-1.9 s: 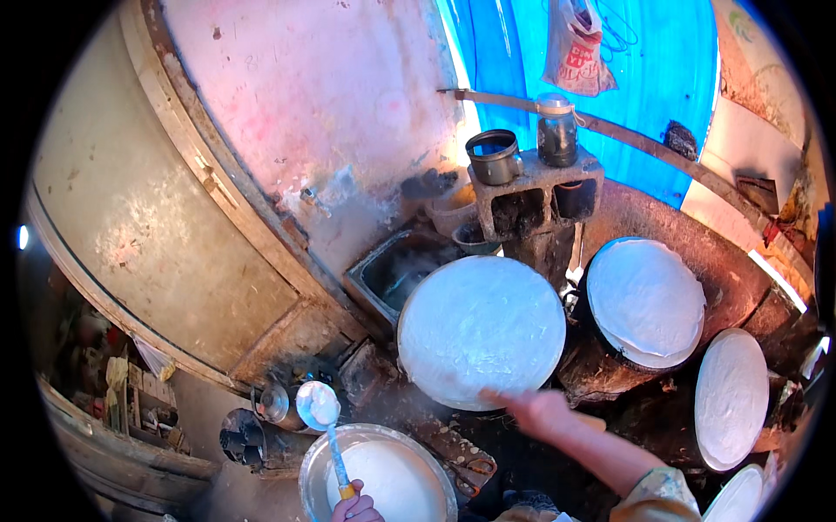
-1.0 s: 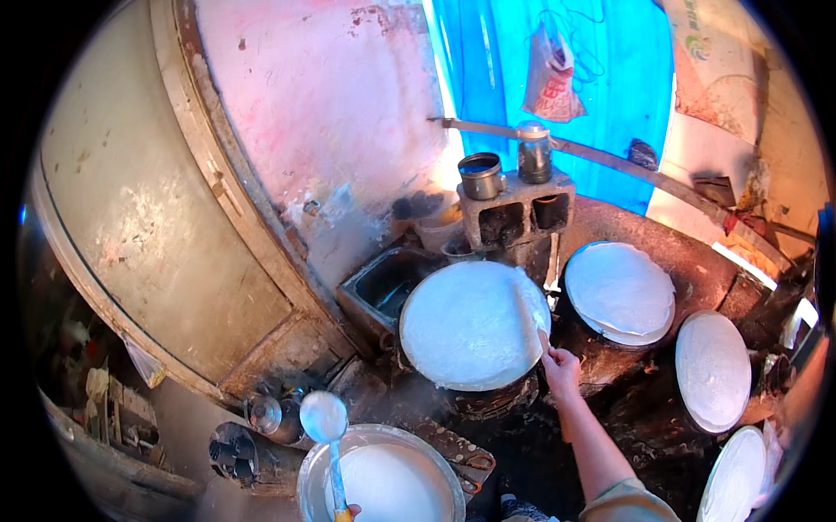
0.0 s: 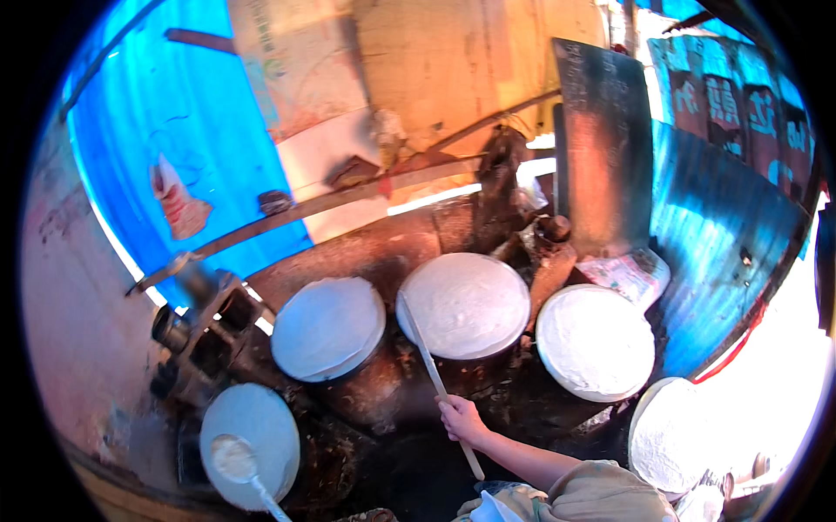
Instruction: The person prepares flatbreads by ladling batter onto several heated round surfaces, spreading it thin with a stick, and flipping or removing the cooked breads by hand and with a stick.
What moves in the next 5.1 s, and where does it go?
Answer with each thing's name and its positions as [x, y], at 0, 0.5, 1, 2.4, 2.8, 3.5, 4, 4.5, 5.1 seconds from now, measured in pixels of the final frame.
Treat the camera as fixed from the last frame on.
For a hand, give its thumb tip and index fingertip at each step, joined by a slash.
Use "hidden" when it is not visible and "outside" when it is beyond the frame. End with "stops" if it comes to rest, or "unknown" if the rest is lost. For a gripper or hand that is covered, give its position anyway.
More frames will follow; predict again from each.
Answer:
metal ladle with yellow handle: [257, 487] [329, 394] [431, 414] [515, 424] [589, 417] [639, 450] outside outside outside
long flat spreading stick with wooden handle: [435, 378] [538, 362] [636, 393] [707, 388] hidden outside [529, 516] outside outside
thin round flatbread: [674, 437] [674, 437] [674, 437] [680, 442] [737, 480] outside outside hidden hidden
left hand: outside [342, 435]/[349, 432] [425, 455]/[415, 469] [505, 469]/[503, 478] [563, 458]/[576, 462] [624, 480]/[637, 473] outside outside outside
right hand: [442, 406]/[436, 403] [534, 386]/[530, 384] [626, 417]/[629, 413] [690, 417]/[687, 420] unknown

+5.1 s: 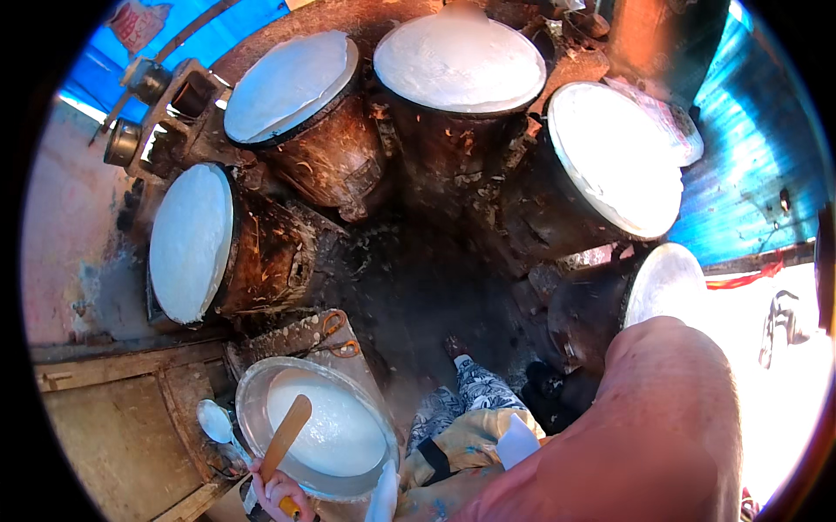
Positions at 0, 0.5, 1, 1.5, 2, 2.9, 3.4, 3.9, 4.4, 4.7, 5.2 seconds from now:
metal ladle with yellow handle: [240, 450] [243, 451] [254, 465] [262, 448] [264, 460] [291, 452] [329, 400] [363, 428] [259, 513] [267, 503] [361, 399]
long flat spreading stick with wooden handle: [274, 454] [279, 453] [300, 459] [302, 437] [295, 450] [330, 459] [370, 391] [405, 398] [307, 458] [284, 461] [457, 371]
left hand: [250, 473]/[250, 468] [256, 477]/[255, 469] [275, 482]/[275, 475] [280, 464]/[279, 458] [284, 464]/[283, 461] [328, 453]/[323, 451] [358, 419]/[353, 420] [391, 444]/[390, 442] outside outside/[303, 516] [377, 464]/[379, 455]
right hand: outside outside [546, 330]/[528, 297] [559, 475]/[542, 476] unknown

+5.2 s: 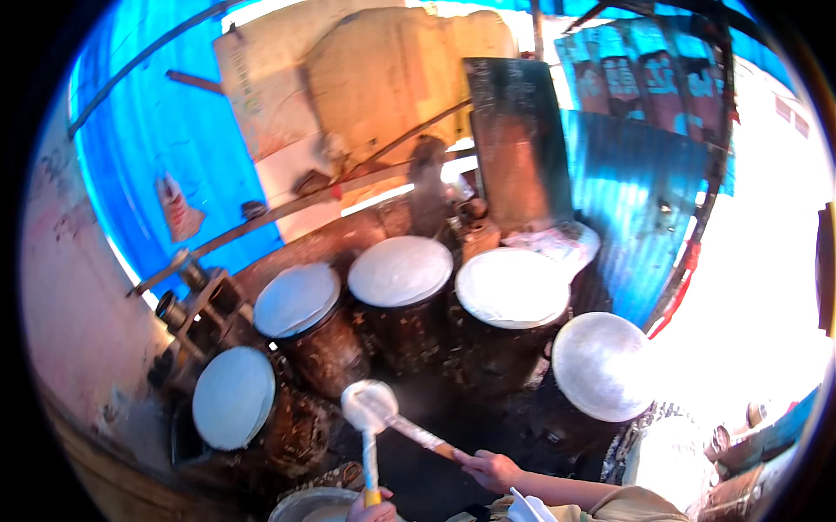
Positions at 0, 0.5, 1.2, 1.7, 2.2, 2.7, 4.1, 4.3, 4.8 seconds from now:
metal ladle with yellow handle: [370, 450] [624, 372] [611, 348] [585, 348] [546, 348] [492, 325] [522, 325] [500, 335] [510, 352]
long flat spreading stick with wooden handle: [435, 444] [631, 400] [616, 395] [639, 399] [616, 376] [624, 379] [609, 374] [612, 397] [640, 398]
left hand: [388, 503]/[389, 497] [622, 404]/[616, 403] [596, 374]/[599, 362] [559, 382]/[555, 369] [534, 395]/[534, 388] [506, 383]/[502, 368] [533, 374]/[527, 354] [520, 386]/[513, 365] [521, 396]/[516, 380]
right hand: [467, 473]/[455, 456] [618, 447]/[628, 431] [615, 412]/[614, 419] [627, 396]/[624, 396] [622, 396]/[620, 395] [639, 395]/[635, 394] [630, 383]/[627, 384] [639, 399]/[633, 399] [657, 408]/[652, 406]

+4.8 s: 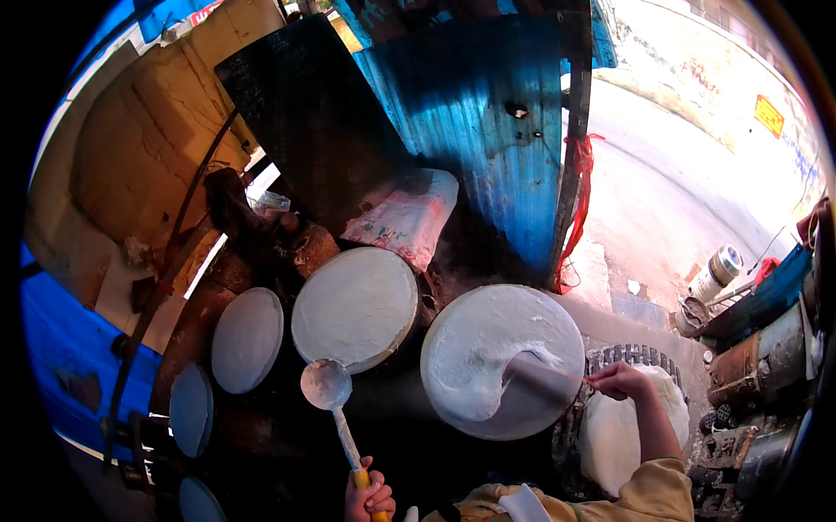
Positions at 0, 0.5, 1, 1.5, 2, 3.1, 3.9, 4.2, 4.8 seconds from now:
metal ladle with yellow handle: [345, 433] [328, 495] [330, 519] [347, 496] [376, 488] [488, 402] [424, 434] [364, 469] [256, 518]
long flat spreading stick with wooden handle: [568, 378] [449, 405] [522, 431] [532, 437] [562, 420] [542, 421] [548, 401] [486, 432] [461, 410]
left hand: [375, 484]/[369, 459] outside/[355, 515] outside outside/[370, 520] outside/[397, 511] [515, 449]/[501, 432] [434, 457]/[445, 455] [376, 489]/[381, 486] outside
right hand: [595, 385]/[589, 382] [456, 432]/[453, 419] [511, 448]/[508, 453] [545, 458]/[543, 449] [550, 433]/[555, 418] [550, 456]/[546, 443] [535, 425]/[534, 410] [528, 454]/[519, 442] [462, 424]/[461, 415]

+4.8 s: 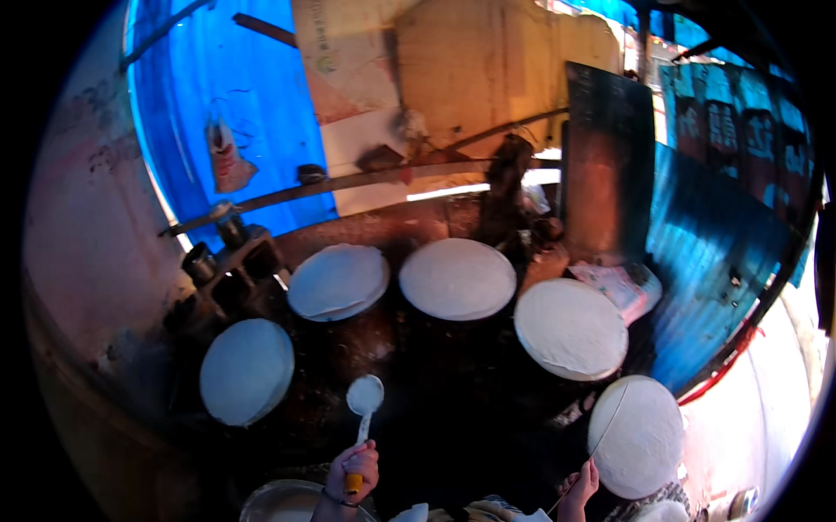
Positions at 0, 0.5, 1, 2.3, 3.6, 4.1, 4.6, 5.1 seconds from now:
metal ladle with yellow handle: [363, 428] [288, 407] [262, 419] [447, 360] [422, 426] outside [343, 521] outside
long flat spreading stick with wooden handle: [594, 452] [409, 331] [318, 320] [636, 390] [675, 446] [417, 437] [372, 495] [281, 509]
thin round flatbread: [337, 281] [337, 281] [337, 281] [592, 392] hidden hidden hidden hidden
left hand: [362, 448]/[365, 442] [310, 440]/[311, 433] [299, 449]/[300, 445] [427, 398]/[434, 396] [441, 459]/[445, 450] outside outside outside
right hand: [588, 462]/[588, 455] [424, 374]/[426, 377] [337, 319]/[335, 317] [627, 424]/[627, 429] [661, 456]/[668, 444] [444, 458]/[435, 445] [395, 491]/[386, 487] [335, 499]/[314, 495]

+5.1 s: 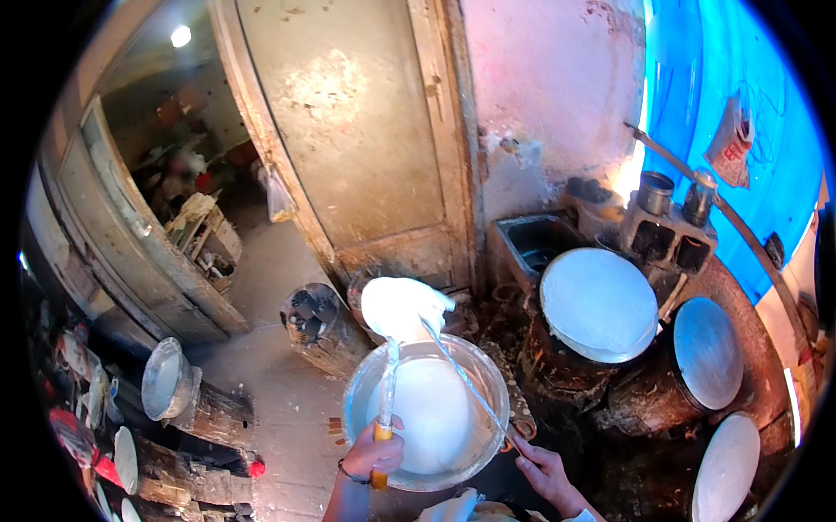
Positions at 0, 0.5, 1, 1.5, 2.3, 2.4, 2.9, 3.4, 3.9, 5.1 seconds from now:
metal ladle with yellow handle: [389, 372] [427, 382] [682, 352] [722, 368] [696, 318] [687, 316] [659, 331] [649, 293] [655, 284] [667, 296]
long flat spreading stick with wooden handle: [486, 407] [493, 390] [680, 388] [701, 413] [710, 390] [712, 388] [698, 365] [726, 379] [700, 365] [697, 374]
left hand: [401, 444]/[402, 428] [421, 435]/[427, 424] [659, 391]/[665, 382] [703, 389]/[709, 374] [681, 340]/[687, 326] [674, 341]/[677, 327] [639, 365]/[637, 361] [637, 345]/[639, 337] [643, 345]/[645, 338] [658, 346]/[658, 330]
right hand: [518, 462]/[516, 440] [513, 434]/[514, 416] [653, 433]/[666, 424] [690, 422]/[693, 421] [709, 385]/[706, 384] [707, 385]/[706, 384] [700, 377]/[700, 376] [720, 386]/[720, 385] [711, 385]/[707, 385] [712, 393]/[707, 394]

